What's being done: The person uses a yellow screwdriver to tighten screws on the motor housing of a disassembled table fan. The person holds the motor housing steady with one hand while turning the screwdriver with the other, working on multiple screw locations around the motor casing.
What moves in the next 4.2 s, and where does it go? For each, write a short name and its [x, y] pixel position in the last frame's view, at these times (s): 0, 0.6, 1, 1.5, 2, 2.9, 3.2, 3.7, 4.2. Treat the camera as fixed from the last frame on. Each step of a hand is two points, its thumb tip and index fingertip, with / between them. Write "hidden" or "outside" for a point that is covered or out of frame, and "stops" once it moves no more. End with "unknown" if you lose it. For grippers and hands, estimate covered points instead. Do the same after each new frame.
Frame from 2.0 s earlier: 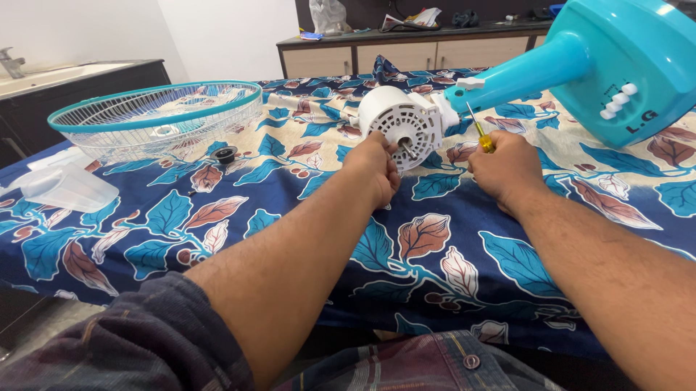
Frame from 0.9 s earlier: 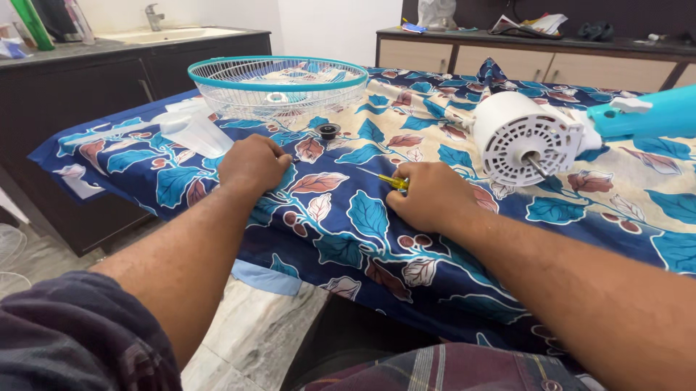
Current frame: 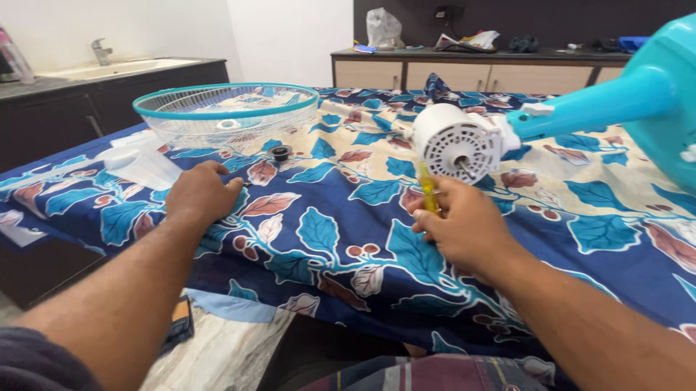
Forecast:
yellow screwdriver: [427, 188] [486, 167] [480, 178] [479, 180] [478, 179] [478, 164] [484, 161] [481, 159] [478, 168]
left hand: [240, 183]/[223, 173] [385, 162]/[371, 148] [494, 209]/[470, 168] [491, 210]/[470, 166] [491, 212]/[471, 167] [474, 177]/[453, 162] [457, 166]/[472, 179] [468, 164]/[477, 174] [467, 164]/[473, 177]
right hand: [420, 215]/[420, 195] [490, 164]/[490, 165] [487, 169]/[478, 170] [483, 166]/[481, 168] [481, 167]/[478, 167] [505, 167]/[482, 172] [514, 163]/[488, 172] [505, 156]/[481, 165] [489, 164]/[477, 171]

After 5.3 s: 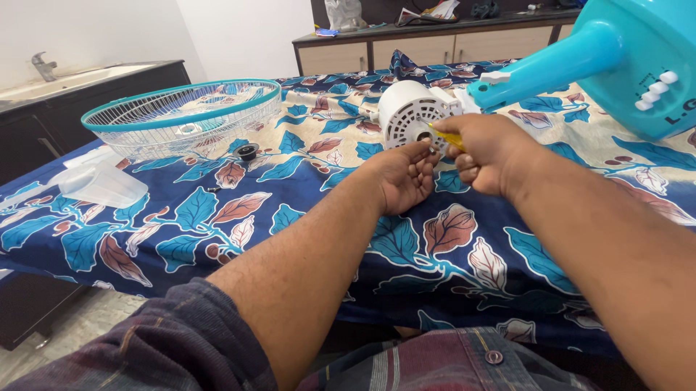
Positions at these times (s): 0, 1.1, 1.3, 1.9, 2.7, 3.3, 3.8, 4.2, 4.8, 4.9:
yellow screwdriver: [447, 137] [441, 136] [451, 128] [442, 135] [430, 145] [424, 136] [422, 134] [425, 134] stops
left hand: [425, 141]/[430, 151] [427, 142]/[434, 150] [426, 141]/[433, 154] [426, 143]/[432, 153] [410, 121]/[425, 145] [445, 139]/[437, 131] [444, 141]/[441, 139] [448, 148]/[444, 132] [441, 149]/[435, 150] [439, 150]/[438, 147]
right hand: [439, 123]/[440, 137] [435, 117]/[435, 138] [455, 118]/[441, 130] [442, 128]/[444, 124] [426, 129]/[425, 126] [442, 122]/[436, 145] [437, 144]/[423, 134] [432, 123]/[424, 138] [440, 122]/[417, 135] [438, 130]/[417, 135]

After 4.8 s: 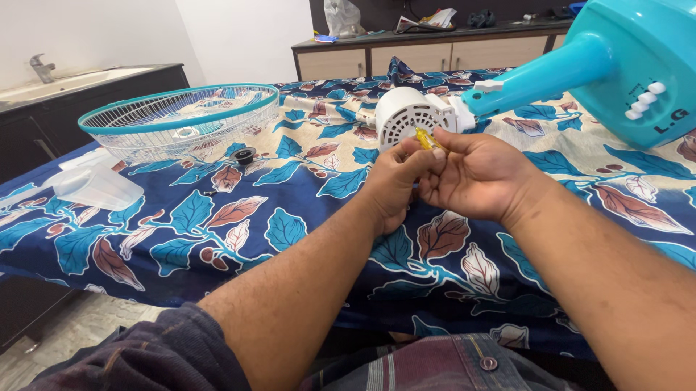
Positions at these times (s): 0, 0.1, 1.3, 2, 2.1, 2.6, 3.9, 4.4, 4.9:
yellow screwdriver: [425, 140] [427, 142] [424, 155] [423, 137] [427, 132] [430, 131] [439, 147] [448, 155] [432, 154]
left hand: [439, 156]/[433, 158] [437, 158]/[436, 155] [421, 150]/[431, 159] [417, 151]/[427, 160] [418, 152]/[427, 161] [419, 151]/[427, 158] [421, 150]/[430, 158] [420, 146]/[427, 156] [441, 155]/[415, 160]
right hand: [438, 130]/[415, 142] [436, 138]/[416, 143] [415, 137]/[417, 148] [433, 158]/[434, 136] [432, 149]/[431, 128] [433, 142]/[440, 128] [432, 133]/[430, 142] [453, 138]/[441, 147] [444, 136]/[438, 143]

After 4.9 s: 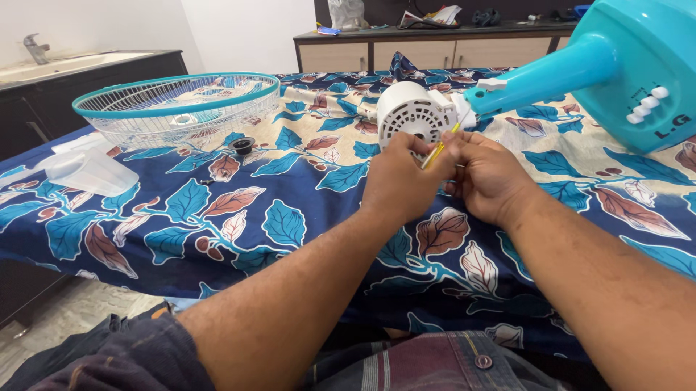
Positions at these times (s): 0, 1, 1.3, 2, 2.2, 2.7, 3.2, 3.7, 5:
yellow screwdriver: [438, 151] [397, 91] [416, 71] [404, 71] [405, 73] [388, 84] [372, 138] stops
teal table fan with white motor housing: [538, 78] [544, 78] [550, 80] [554, 79] [554, 79] [550, 77] stops
left hand: [447, 152]/[420, 156] [410, 98]/[400, 85] [420, 66]/[404, 53] [413, 51]/[396, 46] [412, 51]/[396, 53] [388, 61]/[377, 69] [372, 142]/[370, 133] [377, 141]/[372, 136] [378, 143]/[371, 138]
right hand: [451, 133]/[444, 140] [419, 161]/[417, 145] [423, 159]/[420, 148] [425, 159]/[422, 149] [424, 159]/[419, 149] stops

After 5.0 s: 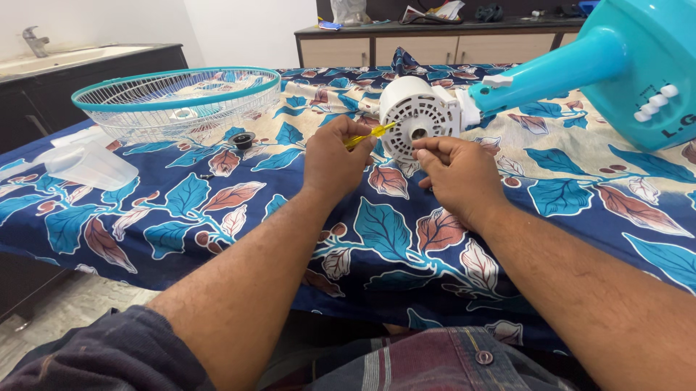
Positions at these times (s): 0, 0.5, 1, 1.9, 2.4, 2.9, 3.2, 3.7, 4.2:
yellow screwdriver: [370, 134] [383, 132] [397, 126] [413, 151] [452, 127] [460, 122] [444, 119] [461, 126] [449, 121]
teal table fan with white motor housing: [541, 74] [540, 76] [548, 81] [547, 78] [544, 79] [544, 82] [560, 84] [556, 82] [552, 83]
left hand: [374, 140]/[368, 135] [384, 139]/[378, 133] [396, 134]/[389, 124] [435, 156]/[426, 143] [425, 132]/[415, 154] [426, 139]/[421, 150] [431, 141]/[421, 148] [426, 140]/[421, 151] [426, 138]/[423, 149]
right hand: [418, 153]/[412, 146] [418, 154]/[414, 147] [415, 162]/[413, 153] [433, 128]/[427, 141] [452, 135]/[456, 130] [449, 123]/[452, 116] [432, 122]/[439, 118] [450, 125]/[456, 121] [452, 124]/[456, 120]

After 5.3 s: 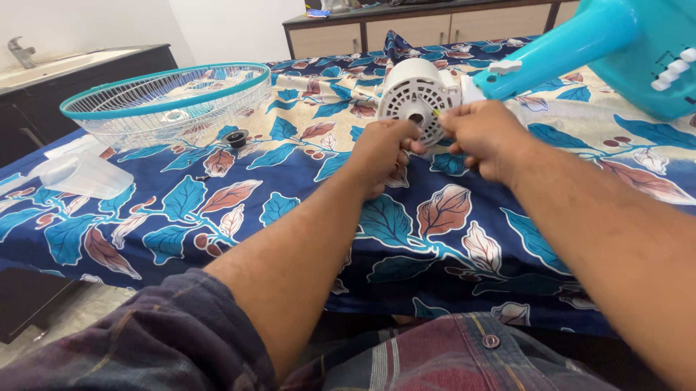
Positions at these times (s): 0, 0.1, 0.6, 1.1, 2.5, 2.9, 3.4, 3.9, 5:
yellow screwdriver: [439, 115] [447, 131] [436, 134] [437, 137] [414, 119] [416, 120] [415, 116] [416, 124] [418, 131]
left hand: [416, 130]/[420, 138] [425, 137]/[423, 137] [428, 128]/[424, 143] [430, 134]/[424, 151] [422, 135]/[410, 137] [423, 137]/[401, 124] [427, 145]/[402, 121] [424, 143]/[397, 116] [429, 157]/[397, 110]
right hand: [439, 119]/[442, 125] [440, 128]/[437, 133] [432, 115]/[427, 136] [433, 119]/[427, 136] [421, 113]/[409, 127] [433, 113]/[414, 130] [411, 121]/[410, 129] [431, 122]/[412, 134] [426, 113]/[393, 132]

